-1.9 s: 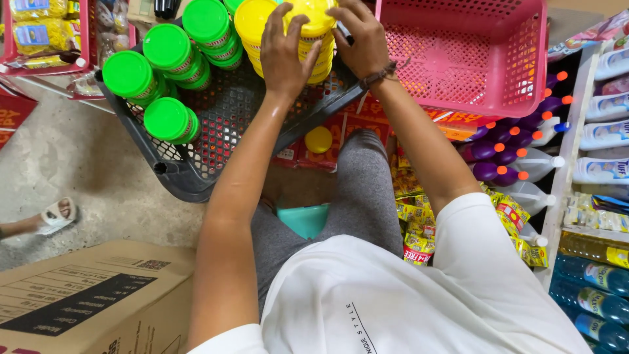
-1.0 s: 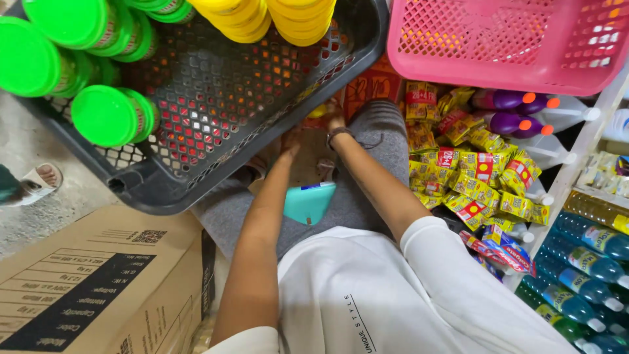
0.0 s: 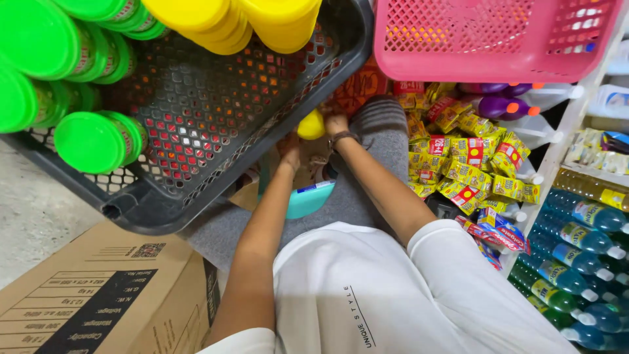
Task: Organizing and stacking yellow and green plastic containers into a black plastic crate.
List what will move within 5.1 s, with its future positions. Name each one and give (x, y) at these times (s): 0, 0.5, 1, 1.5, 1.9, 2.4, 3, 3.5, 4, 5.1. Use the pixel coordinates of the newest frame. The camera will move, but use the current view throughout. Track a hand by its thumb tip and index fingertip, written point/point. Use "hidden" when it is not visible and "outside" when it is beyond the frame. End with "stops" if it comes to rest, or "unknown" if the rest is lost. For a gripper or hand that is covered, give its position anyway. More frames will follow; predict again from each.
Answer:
yellow plastic tub: (311, 124) (320, 162) (294, 180) (225, 136) (185, 29) outside outside outside outside outside
green plastic tub: (93, 143) (93, 143) (93, 143) (93, 143) (93, 143) (93, 143) (93, 143) (93, 143) (93, 143) (88, 101)
left hand: (295, 124)/(293, 119) (306, 135)/(298, 129) (285, 120)/(270, 101) (242, 82)/(220, 58) (192, 35)/outside (237, 20)/outside outside outside (152, 74)/(86, 48) (106, 98)/(69, 82)
right hand: (323, 105)/(322, 101) (336, 118)/(332, 111) (303, 152)/(308, 108) (249, 116)/(223, 52) (224, 52)/outside (206, 14)/outside outside outside (133, 78)/(89, 54) (128, 131)/(36, 67)

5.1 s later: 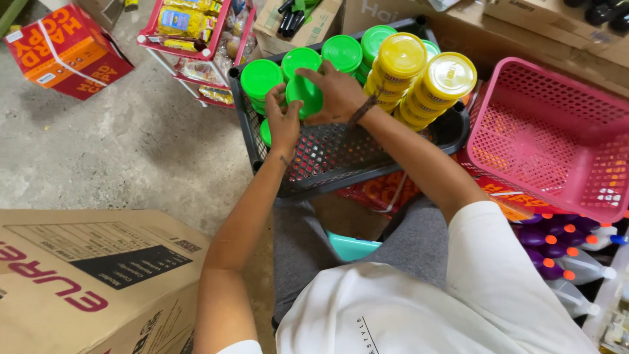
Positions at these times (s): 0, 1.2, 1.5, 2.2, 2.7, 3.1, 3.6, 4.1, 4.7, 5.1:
green plastic tub: (304, 96) (383, 26) (383, 27) (384, 27) (381, 21) stops
green plastic tub: (266, 133) (266, 133) (266, 133) (266, 133) (266, 133) (279, 123) (290, 125) (324, 93) (455, 0) (436, 21)
left hand: (300, 102)/(285, 86) (348, 97)/(346, 78) (347, 94)/(345, 78) (347, 95)/(346, 69) (296, 70)/(290, 63) (277, 117)/(272, 123) (288, 129)/(280, 128) (312, 75)/(308, 93) (425, 110)/(436, 69) (427, 112)/(433, 76)
right hand: (307, 123)/(298, 69) (376, 48)/(398, 5) (377, 49)/(400, 9) (375, 41)/(401, 5) (316, 27)/(319, 5) (283, 142)/(276, 110) (292, 149)/(293, 103) (325, 122)/(330, 64) (429, 20)/outside (415, 38)/(453, 13)

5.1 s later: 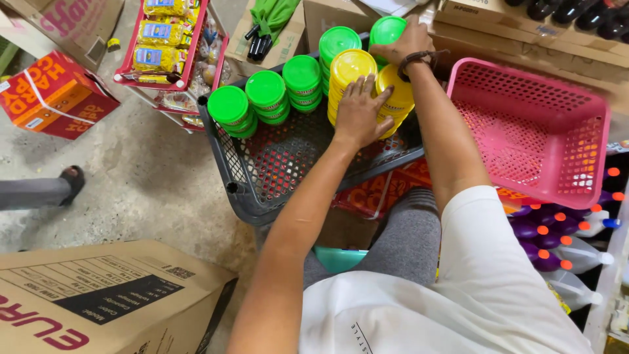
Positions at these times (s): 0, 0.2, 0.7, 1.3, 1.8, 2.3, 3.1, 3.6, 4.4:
green plastic tub: (387, 34) (382, 42) (375, 45) (373, 50) stops
green plastic tub: (228, 105) (228, 105) (228, 105) (228, 105) (228, 105) (225, 97) (220, 96) (262, 34) (335, 18)
left hand: (391, 122)/(391, 87) (392, 121)/(392, 88) (387, 120)/(390, 85) (385, 121)/(387, 86) (377, 120)/(384, 78) (233, 88)/(211, 84) (217, 103)/(204, 95) (259, 52)/(232, 22) (341, 95)/(338, 85)
right hand: (373, 51)/(406, 23) (372, 56)/(406, 32) (373, 58)/(400, 33) (372, 57)/(409, 38) (372, 32)/(404, 5) (252, 78)/(255, 64) (237, 98)/(240, 88) (265, 63)/(286, 12) (323, 42)/outside

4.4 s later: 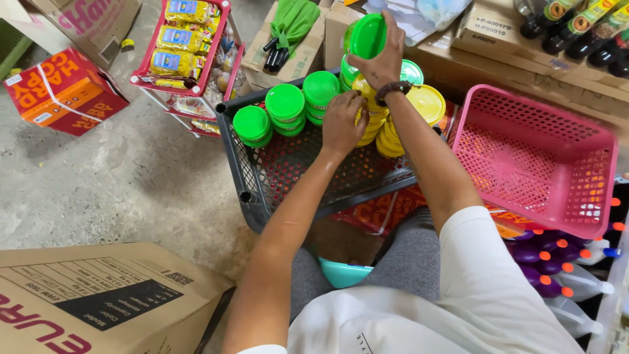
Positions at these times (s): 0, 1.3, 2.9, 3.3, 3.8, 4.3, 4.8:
green plastic tub: (367, 37) (363, 47) (376, 51) stops
green plastic tub: (251, 123) (251, 123) (251, 123) (251, 123) (262, 123) (272, 140) (332, 88)
left hand: (365, 111)/(363, 101) (367, 115)/(367, 102) (359, 116)/(356, 90) (296, 119)/(283, 96) (276, 139)/(246, 108) (286, 155)/(259, 122) (351, 116)/(298, 73)
right hand: (349, 59)/(384, 10) (356, 63)/(369, 46) unknown

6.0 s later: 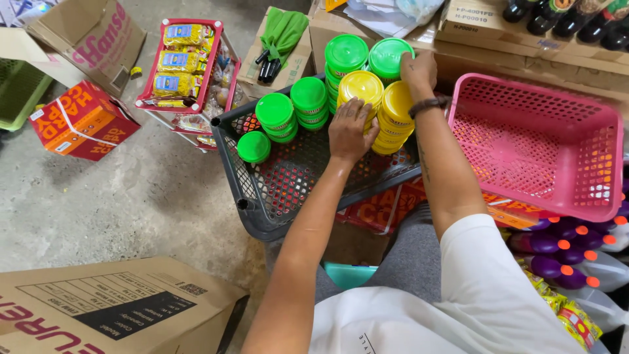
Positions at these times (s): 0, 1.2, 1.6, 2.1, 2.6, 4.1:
green plastic tub: (390, 59) (335, 67) stops
green plastic tub: (254, 148) (251, 149) (252, 160) (268, 171) (283, 90) (278, 92)
green plastic tub: (274, 110) (274, 110) (274, 110) (274, 110) hidden (251, 111)
left hand: (375, 120)/(369, 105) (258, 151)/(235, 128) (251, 173)/(233, 140) (268, 185)/(247, 156) (288, 107)/(268, 67) (271, 133)/(235, 98)
right hand: (407, 51)/(413, 54) (257, 125)/(254, 121) (258, 170)/(257, 166) (265, 166)/(266, 163) (302, 178)/(300, 158) (293, 173)/(288, 152)

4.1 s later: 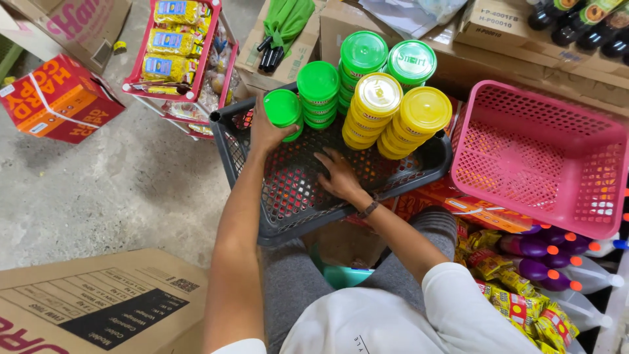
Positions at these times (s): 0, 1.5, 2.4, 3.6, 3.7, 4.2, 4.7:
green plastic tub: (281, 107) (318, 70) (286, 125) stops
left hand: (298, 130)/(260, 90) (322, 96)/(289, 58) outside outside outside outside outside
right hand: (319, 175)/(316, 152) (327, 129)/(323, 83) (6, 341)/outside outside outside outside outside

